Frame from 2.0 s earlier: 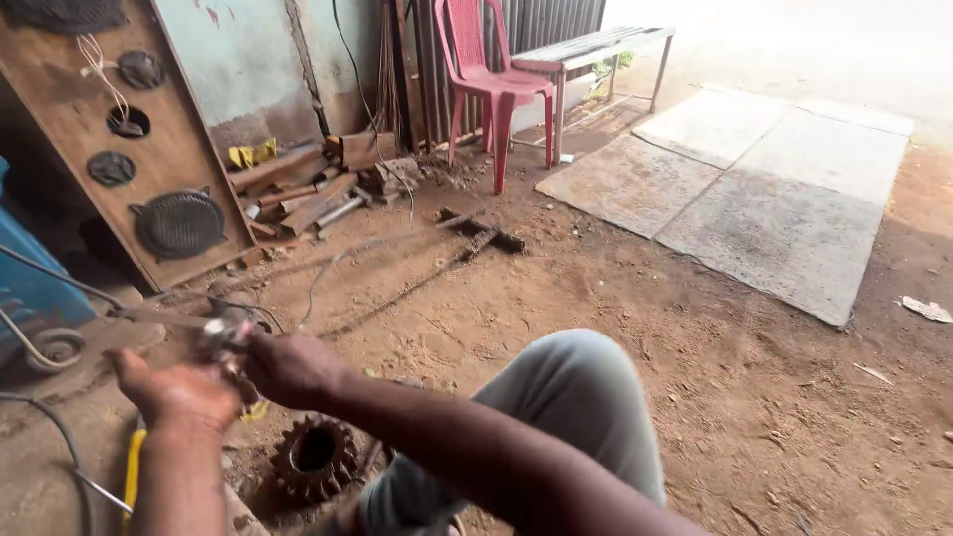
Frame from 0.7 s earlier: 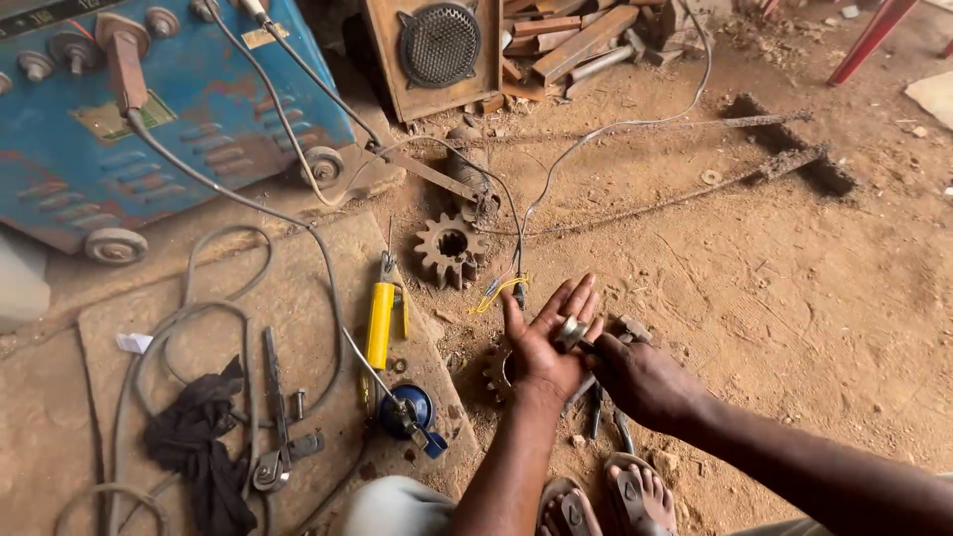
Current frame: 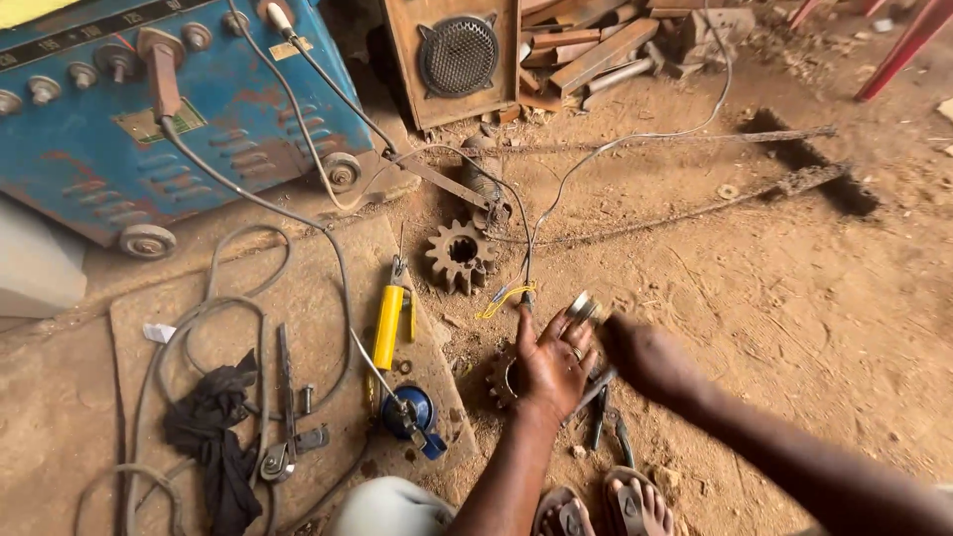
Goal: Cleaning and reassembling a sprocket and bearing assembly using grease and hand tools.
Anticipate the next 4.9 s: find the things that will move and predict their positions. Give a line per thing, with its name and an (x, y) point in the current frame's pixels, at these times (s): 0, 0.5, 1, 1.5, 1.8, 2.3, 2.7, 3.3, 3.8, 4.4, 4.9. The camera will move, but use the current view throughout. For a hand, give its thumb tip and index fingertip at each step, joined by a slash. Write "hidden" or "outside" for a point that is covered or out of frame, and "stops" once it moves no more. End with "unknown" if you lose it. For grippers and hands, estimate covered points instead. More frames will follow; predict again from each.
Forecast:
small round metal bearing: (582, 308) (557, 355) (548, 322) (547, 341) (547, 347) (540, 345) (538, 348) (540, 333) (550, 329) (542, 334) (565, 337)
dark steel punch: (599, 320) (576, 366) (582, 335) (573, 338) (576, 355) (570, 352) (569, 353) (576, 348) (584, 340) (581, 343) (594, 344)
left hand: (519, 309)/(572, 309) (511, 310)/(566, 299) (524, 306)/(561, 309) (520, 318)/(551, 339) (527, 321)/(545, 341) (526, 320)/(538, 342) (525, 322)/(535, 342) (558, 322)/(548, 331) (563, 321)/(547, 322) (528, 319)/(518, 314) (546, 321)/(557, 341)
right hand: (605, 335)/(612, 346) (583, 370)/(585, 360) (591, 356)/(588, 336) (590, 367)/(573, 344) (609, 359)/(604, 360) (605, 350)/(600, 349) (599, 356)/(598, 355) (599, 359)/(589, 356) (604, 347)/(588, 341) (607, 346)/(596, 342) (604, 354)/(596, 327)

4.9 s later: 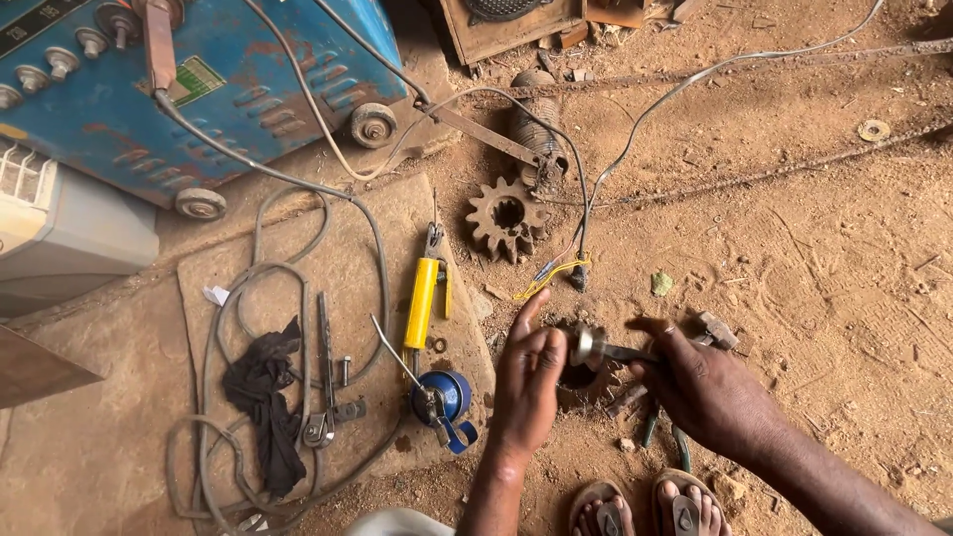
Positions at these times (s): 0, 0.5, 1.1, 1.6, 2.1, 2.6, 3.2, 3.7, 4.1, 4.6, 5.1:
small round metal bearing: (587, 348) (595, 363) (608, 372) (611, 363) (599, 359) (615, 365) (579, 345) (541, 396) (649, 258) (622, 296) (596, 314)
dark steel punch: (625, 354) (629, 371) (636, 379) (638, 368) hidden hidden (613, 366) (572, 417) (667, 283) (638, 314) (616, 330)
left hand: (557, 339)/(576, 354) (562, 341)/(585, 362) (593, 376)/(592, 384) (595, 365)/(599, 369) (592, 364)/(598, 369) (615, 379)/(610, 375) (558, 344)/(572, 343) (464, 329)/(517, 284) (462, 333)/(527, 293) (486, 328)/(553, 303) (498, 337)/(557, 316)
right hand: (634, 371)/(632, 331) (628, 404)/(609, 346) (616, 389)/(617, 348) (622, 394)/(627, 342) (624, 394)/(620, 343) (617, 379)/(624, 350) (621, 388)/(612, 355) (582, 425)/(574, 390) (676, 304)/(672, 302) (643, 335)/(638, 322) (626, 352)/(612, 327)

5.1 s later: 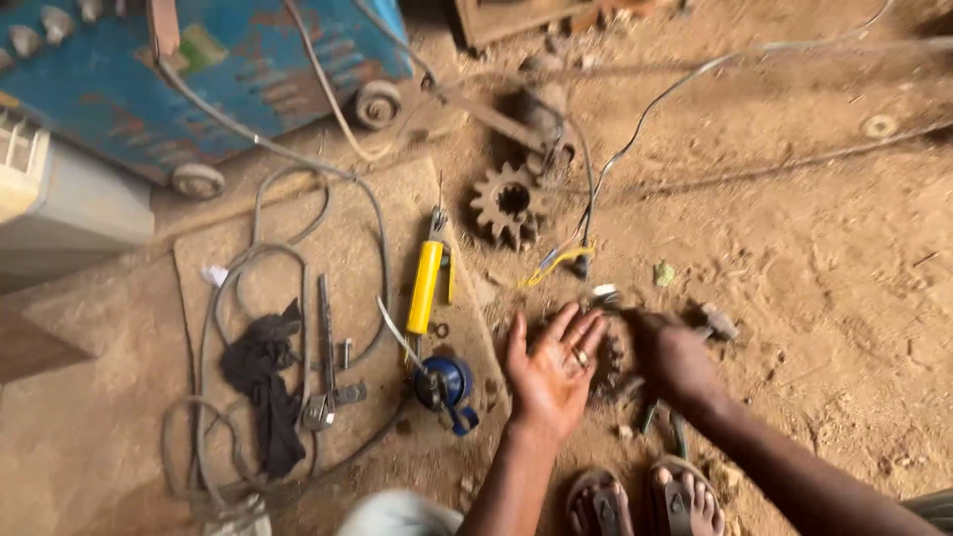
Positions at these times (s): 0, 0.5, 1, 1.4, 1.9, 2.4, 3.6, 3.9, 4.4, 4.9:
small round metal bearing: (606, 296) (622, 306) (577, 326) (560, 335) (543, 345) (545, 341) hidden hidden hidden hidden
dark steel punch: (625, 313) (640, 323) (611, 331) (576, 316) (585, 340) (576, 329) (586, 346) (588, 350) (574, 308) (458, 339)
left hand: (509, 315)/(568, 296) (535, 314)/(585, 303) (605, 322)/(599, 329) (554, 306)/(553, 314) (558, 327)/(552, 337) (560, 329)/(559, 339) (552, 354)/(546, 354) (534, 347)/(531, 356) (549, 390)/(558, 399) (535, 415)/(541, 420)
right hand: (635, 334)/(621, 310) (647, 341)/(637, 328) (624, 335)/(622, 355) (665, 330)/(655, 340) (683, 321)/(687, 349) (596, 345)/(580, 309) (580, 372)/(570, 334) (576, 359)/(562, 350) (590, 289)/(585, 289) (479, 326)/(479, 323)

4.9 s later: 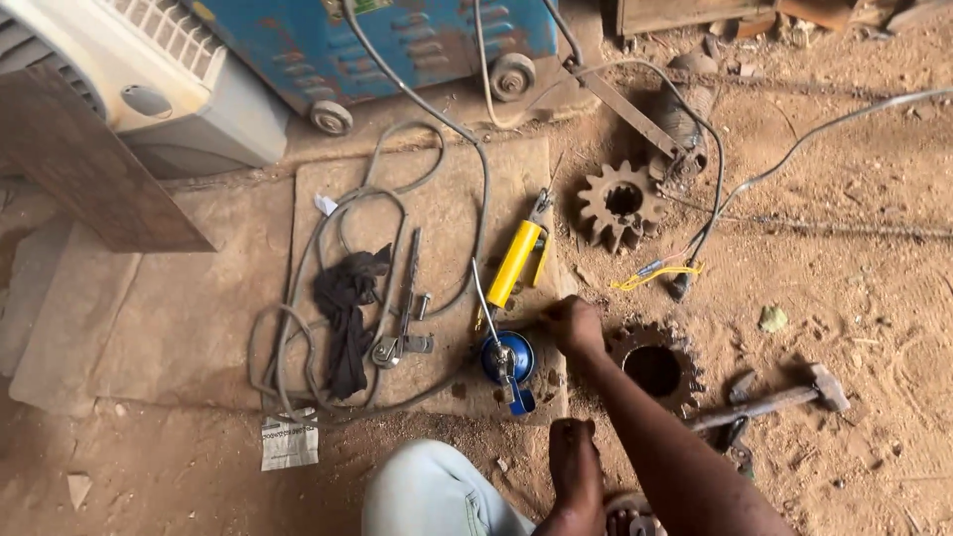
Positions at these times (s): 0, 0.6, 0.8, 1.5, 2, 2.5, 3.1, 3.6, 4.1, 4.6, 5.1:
small round metal bearing: hidden (615, 385) (635, 355) (640, 336) (643, 322) (452, 299) (552, 305) (585, 294) stops
dark steel punch: (521, 323) (527, 300) stops
blue oil can with long spout: (506, 359) (506, 359) (506, 359) (506, 359) (506, 359) (510, 343) (714, 355) (712, 365) (707, 355) (706, 357) (721, 360)
left hand: (584, 421)/(588, 429) (593, 350)/(623, 353) (618, 326)/(650, 336) (646, 314)/(665, 329) (631, 286)/(650, 295) (447, 268)/(442, 267) (539, 278)/(557, 283) (571, 272)/(594, 277) stops
right hand: (546, 316)/(546, 313) (641, 323)/(636, 316) (655, 377)/(648, 349) (671, 364)/(655, 355) (680, 370)/(667, 352) (511, 378)/(519, 388) (766, 356)/(754, 358) (746, 361)/(753, 387) (737, 365)/(746, 392) (733, 371)/(743, 396) (745, 364)/(760, 392)

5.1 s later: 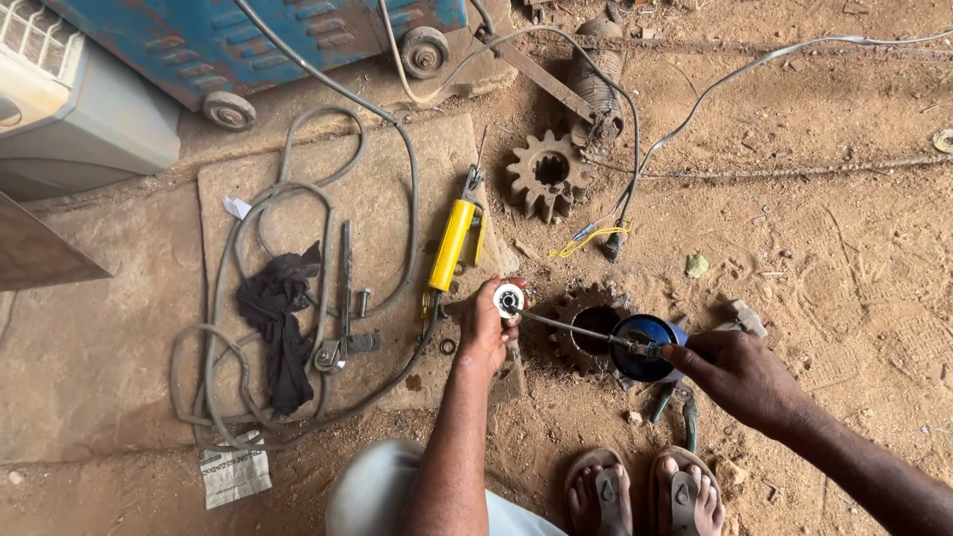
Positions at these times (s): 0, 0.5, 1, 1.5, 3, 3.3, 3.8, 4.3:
small round metal bearing: (509, 299) (515, 308) (516, 305) (508, 314) (520, 319) (516, 315) (520, 312) (568, 333)
blue oil can with long spout: (645, 348) (641, 349) (649, 342) (649, 358) (650, 355) (652, 354) (646, 343) (624, 317)
left hand: (493, 280)/(521, 284) (501, 289)/(528, 293) (507, 289)/(516, 294) (499, 284)/(504, 293) (509, 294)/(523, 306) (504, 292)/(523, 305) (506, 289)/(527, 305) (518, 311)/(542, 321)
right hand: (666, 352)/(682, 374) (666, 350)/(681, 377) (697, 333)/(685, 340) (677, 347)/(683, 359) (668, 354)/(680, 376) (671, 357)/(685, 379) (694, 335)/(682, 346) (685, 314)/(665, 318)

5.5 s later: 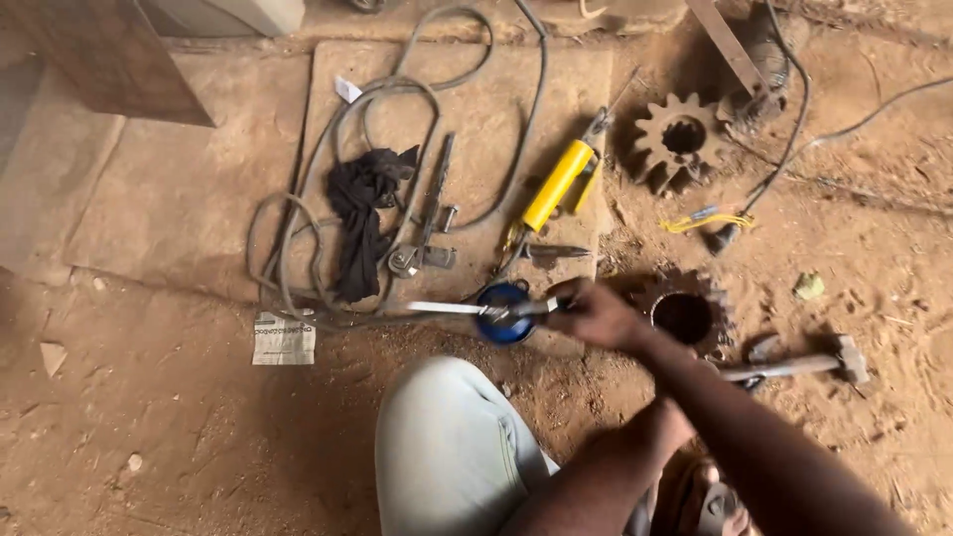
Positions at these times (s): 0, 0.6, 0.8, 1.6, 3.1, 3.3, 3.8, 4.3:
small round metal bearing: hidden (717, 380) hidden hidden (679, 378) (654, 342) (670, 341) (685, 340)
dark steel punch: (558, 252) (558, 252) (549, 250) (542, 265) stops
blue oil can with long spout: (505, 313) (472, 332) stops
left hand: (679, 347)/(709, 370) (700, 359)/(726, 386) (699, 373)/(723, 398) (696, 409)/(712, 429) (659, 355)/(673, 366) (666, 354)/(685, 362) (657, 335)/(688, 350) (662, 306)/(700, 329)
right hand: (540, 321)/(535, 315) (531, 323)/(522, 309) (572, 270)/(566, 264) (563, 241)/(544, 231) (676, 212)/(678, 201) (587, 220)/(581, 226) (540, 219)/(536, 217) (657, 305)/(666, 313)

